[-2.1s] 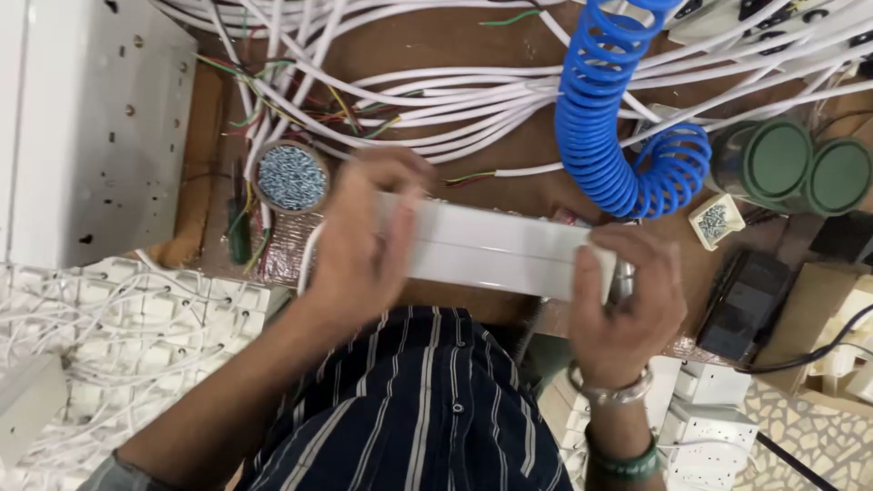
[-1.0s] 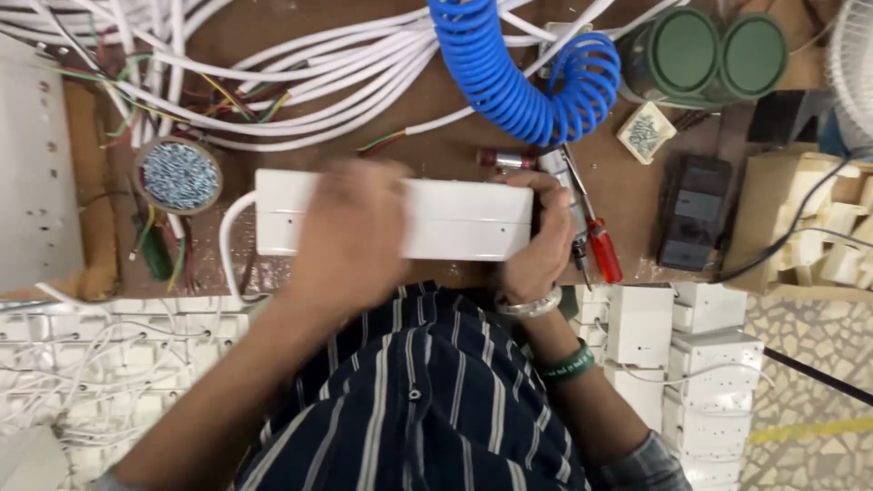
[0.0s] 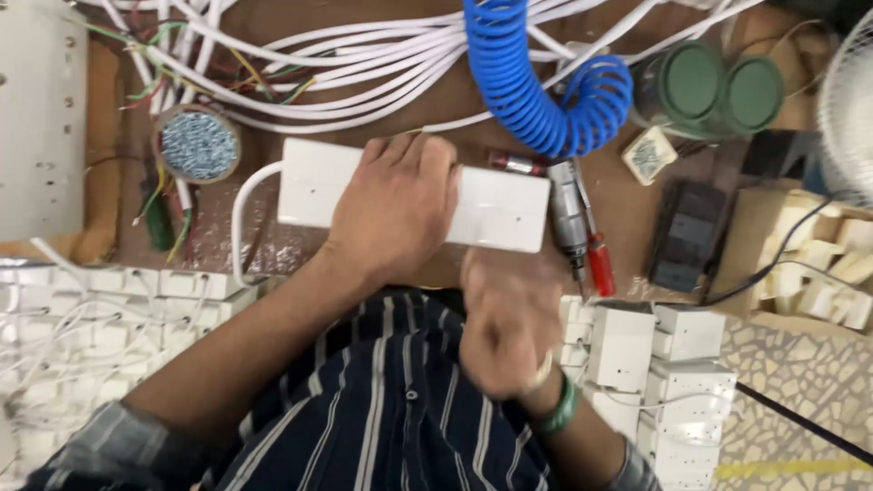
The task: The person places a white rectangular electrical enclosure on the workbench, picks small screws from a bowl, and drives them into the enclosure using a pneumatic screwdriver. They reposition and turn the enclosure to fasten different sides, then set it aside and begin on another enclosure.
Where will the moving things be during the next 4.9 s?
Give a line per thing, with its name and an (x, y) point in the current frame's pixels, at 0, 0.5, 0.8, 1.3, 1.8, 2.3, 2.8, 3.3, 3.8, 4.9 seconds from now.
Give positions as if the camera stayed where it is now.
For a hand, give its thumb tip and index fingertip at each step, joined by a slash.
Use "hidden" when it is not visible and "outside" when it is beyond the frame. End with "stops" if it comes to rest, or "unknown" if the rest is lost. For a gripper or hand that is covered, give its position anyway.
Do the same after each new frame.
white rectangular electrical enclosure: (413, 198) (388, 196) (400, 200) (394, 207) (382, 202) (382, 202) (382, 202) (390, 199) stops
silver pneumatic screwdriver: (569, 215) (569, 215) (569, 215) (568, 197) (630, 243) (731, 245) (730, 263) (660, 230) (649, 252) (632, 250)
small silver screw: hidden hidden hidden hidden (446, 217) (472, 254) (490, 253) (495, 222) hidden hidden
left hand: (458, 177)/(442, 164) (427, 173)/(419, 159) (432, 180)/(421, 173) (412, 188)/(407, 175) (435, 234)/(447, 212) (455, 262)/(476, 250) (489, 263)/(502, 230) (498, 234)/(502, 165) (498, 237)/(509, 165) (498, 232)/(500, 155)
right hand: (484, 287)/(490, 325) (532, 167)/(491, 172) (540, 169)/(507, 167) (557, 214)/(568, 205) (651, 257)/(603, 201) (730, 200)/(721, 153) (581, 235)/(672, 188) (595, 200)/(628, 155) (581, 219)/(591, 177) (564, 218)/(559, 209)

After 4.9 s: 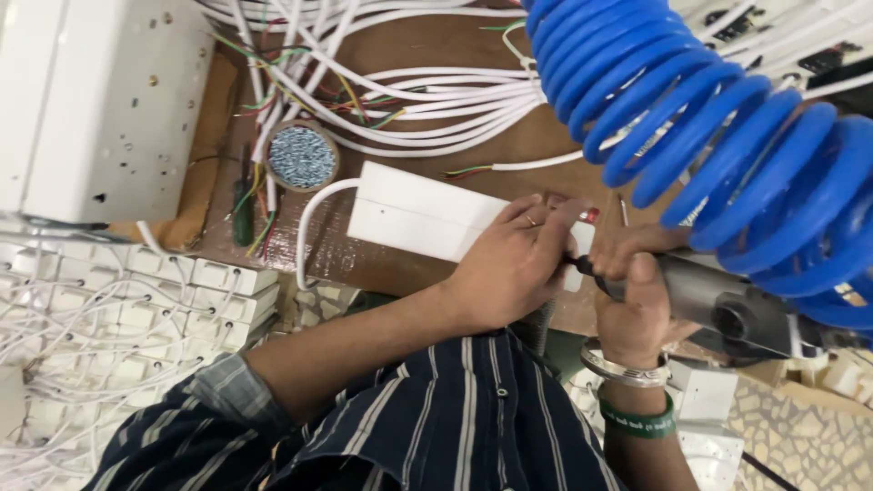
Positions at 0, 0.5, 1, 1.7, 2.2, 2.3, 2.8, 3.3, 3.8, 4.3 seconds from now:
white rectangular electrical enclosure: (464, 226) (439, 234) stops
silver pneumatic screwdriver: (703, 300) (683, 309) (697, 274) (610, 224) (508, 188) (484, 201) (609, 261) (604, 268) (573, 257) (555, 250)
left hand: (564, 268)/(581, 200) (345, 183)/(349, 158) (278, 179)/(269, 180) (409, 290)/(422, 276) (413, 327)/(381, 253) (424, 301)/(409, 252) (306, 215)/(314, 191) (266, 191)/(264, 190) (372, 278)/(390, 256) (385, 283)/(401, 264)
right hand: (637, 263)/(628, 255) (674, 276)/(701, 243) (732, 245)/(707, 241) (615, 192)/(570, 161) (527, 196)/(516, 151) (458, 231)/(462, 178) (658, 221)/(595, 235) (650, 238)/(578, 234) (629, 228)/(554, 212) (616, 221)/(549, 194)

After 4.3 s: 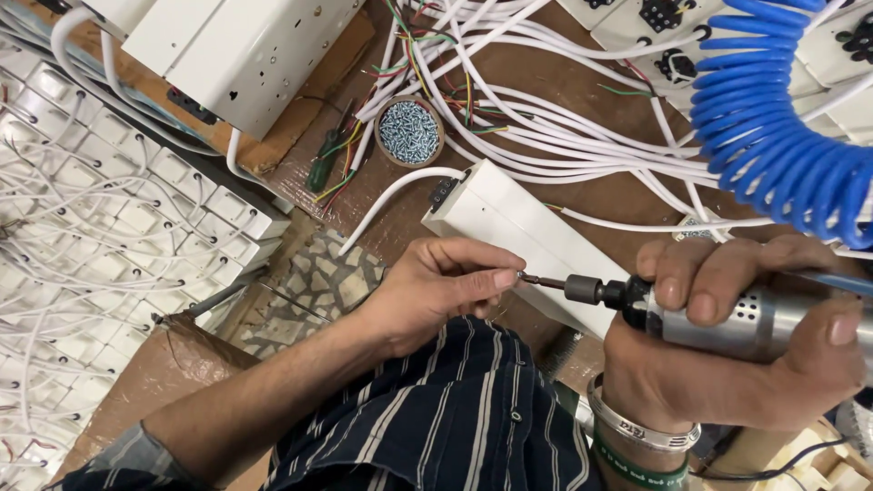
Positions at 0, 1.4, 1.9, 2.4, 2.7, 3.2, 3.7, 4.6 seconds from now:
white rectangular electrical enclosure: (535, 245) (506, 237) (503, 246) (499, 245) (518, 246) (546, 275) (532, 270) (459, 230)
silver pneumatic screwdriver: (743, 321) (600, 209) (603, 233) (600, 223) (659, 154) (750, 385) (751, 332) (575, 266)
small silver screw: (520, 276) (460, 200) (461, 204) (458, 203) hidden hidden hidden hidden
left hand: (502, 280)/(516, 270) (468, 212)/(447, 144) (466, 211)/(448, 146) (466, 213)/(448, 146) (468, 218)/(467, 159) (487, 231)/(480, 212) (475, 227)/(478, 206) (599, 343)/(589, 301)
right hand: (843, 321)/(749, 274) (514, 191)/(527, 158) (517, 197)/(537, 164) (505, 189)/(525, 162) (619, 122)/(640, 103) (756, 348)/(732, 336) (733, 294)/(711, 268) (543, 326)/(551, 283)

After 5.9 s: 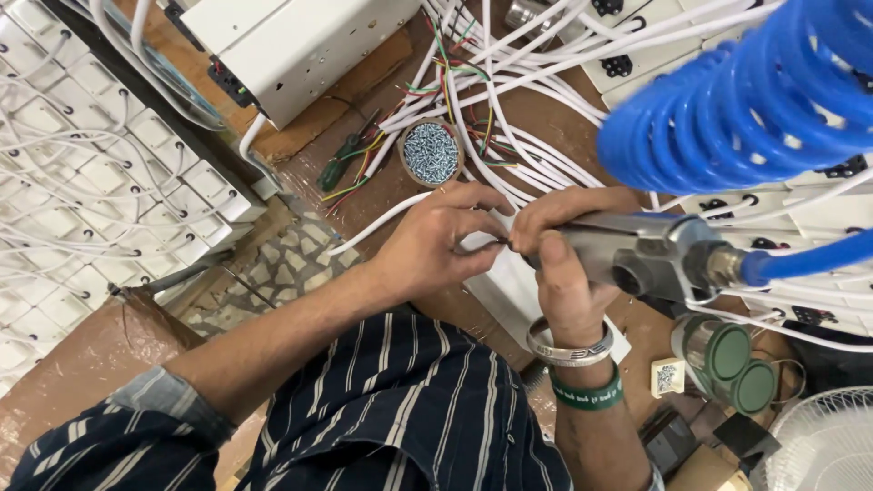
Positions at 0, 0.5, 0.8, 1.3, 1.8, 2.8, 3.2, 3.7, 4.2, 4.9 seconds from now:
white rectangular electrical enclosure: (518, 286) (521, 290) (558, 299) stops
silver pneumatic screwdriver: (621, 252) (687, 327) (728, 397) (750, 420) (669, 354) (742, 432) (765, 437) (833, 403) (787, 372) (700, 300)
small silver screw: hidden hidden hidden hidden hidden hidden hidden (535, 276) (532, 277) (507, 247)
left hand: (495, 253)/(500, 236) (510, 254)/(511, 241) (443, 147)/(450, 143) (445, 165)/(451, 160) (683, 436)/(708, 346) (436, 168)/(442, 155) (432, 168)/(435, 166) (519, 283)/(531, 268) (516, 278)/(528, 267) (500, 256)/(517, 192)
right hand: (551, 241)/(562, 213) (649, 277)/(688, 233) (689, 360)/(688, 324) (675, 365)/(693, 323) (561, 346)/(589, 311) (694, 391)/(707, 363) (682, 395)/(701, 357) (635, 341)/(794, 336) (603, 314)/(819, 370) (628, 265)/(645, 229)

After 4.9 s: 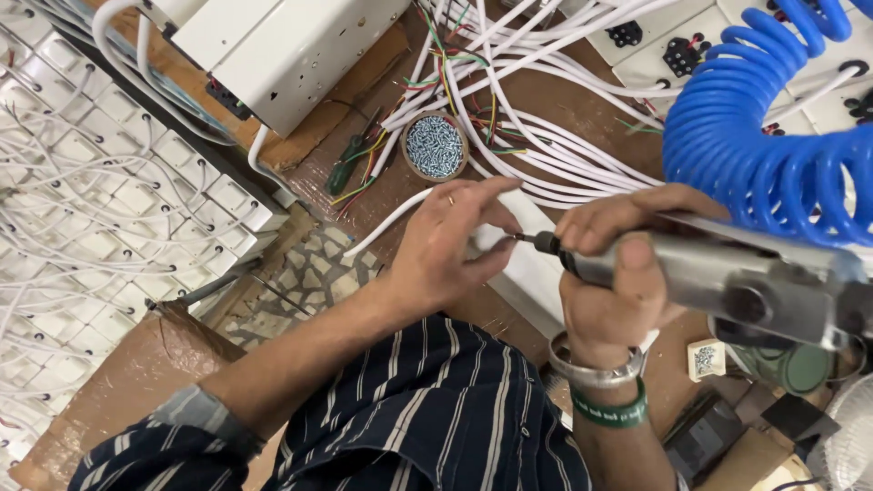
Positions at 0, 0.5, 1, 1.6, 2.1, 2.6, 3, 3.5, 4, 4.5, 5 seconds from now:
white rectangular electrical enclosure: (539, 273) (527, 262) (519, 267) (536, 285) (599, 294) (533, 319) (566, 331) (590, 314) (600, 317) (598, 307) (600, 316)
silver pneumatic screwdriver: (703, 277) (644, 266) (642, 252) (633, 229) (716, 384) (694, 383) (694, 383) (694, 383) (694, 383) (651, 357) (649, 364)
left hand: (508, 245)/(516, 179) (501, 240)/(493, 170) (501, 235)/(487, 164) (503, 236)/(489, 165) (548, 236)/(546, 185) (489, 269)/(464, 211) (505, 303)/(492, 228) (554, 339)/(603, 252) (594, 352)/(630, 291) (587, 350)/(623, 282) (593, 361)/(629, 294)
right hand: (635, 245)/(653, 204) (569, 236)/(590, 198) (583, 209)/(602, 190) (554, 185)/(572, 159) (660, 366)/(696, 376) (627, 355)/(612, 360) (596, 374)/(618, 328) (597, 394)/(650, 356) (708, 383)/(663, 339) (634, 383)/(634, 379) (643, 379)/(656, 370)

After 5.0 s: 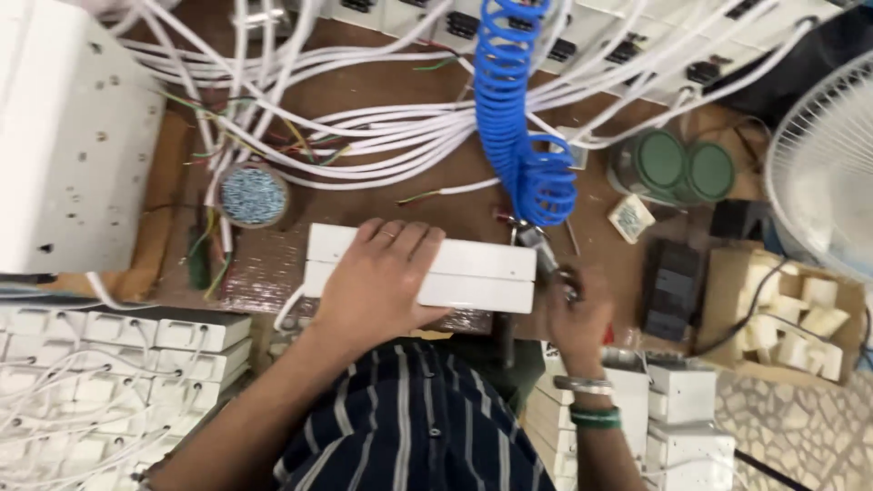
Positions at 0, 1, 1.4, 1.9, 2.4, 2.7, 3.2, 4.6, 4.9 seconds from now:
silver pneumatic screwdriver: (548, 262) (654, 306) (650, 252) (694, 251) (736, 259) (778, 305) (724, 307) (697, 320) (672, 308)
small silver screw: hidden hidden hidden hidden hidden (482, 337) (481, 324) (492, 319) (508, 308)
left hand: (448, 310)/(432, 232) (245, 218)/(247, 220) (240, 200)/(249, 191) (229, 195)/(235, 178) (375, 314)/(388, 302) (461, 335)/(471, 326) (468, 333)/(472, 323) (487, 325)/(500, 283) (499, 319)/(521, 266)
right hand: (558, 276)/(567, 259) (673, 266)/(659, 255) (668, 264)/(624, 244) (670, 255)/(630, 214) (672, 240)/(628, 237) (773, 285)/(735, 249) (727, 294)/(707, 261) (664, 313)/(662, 272) (628, 295)/(627, 271)

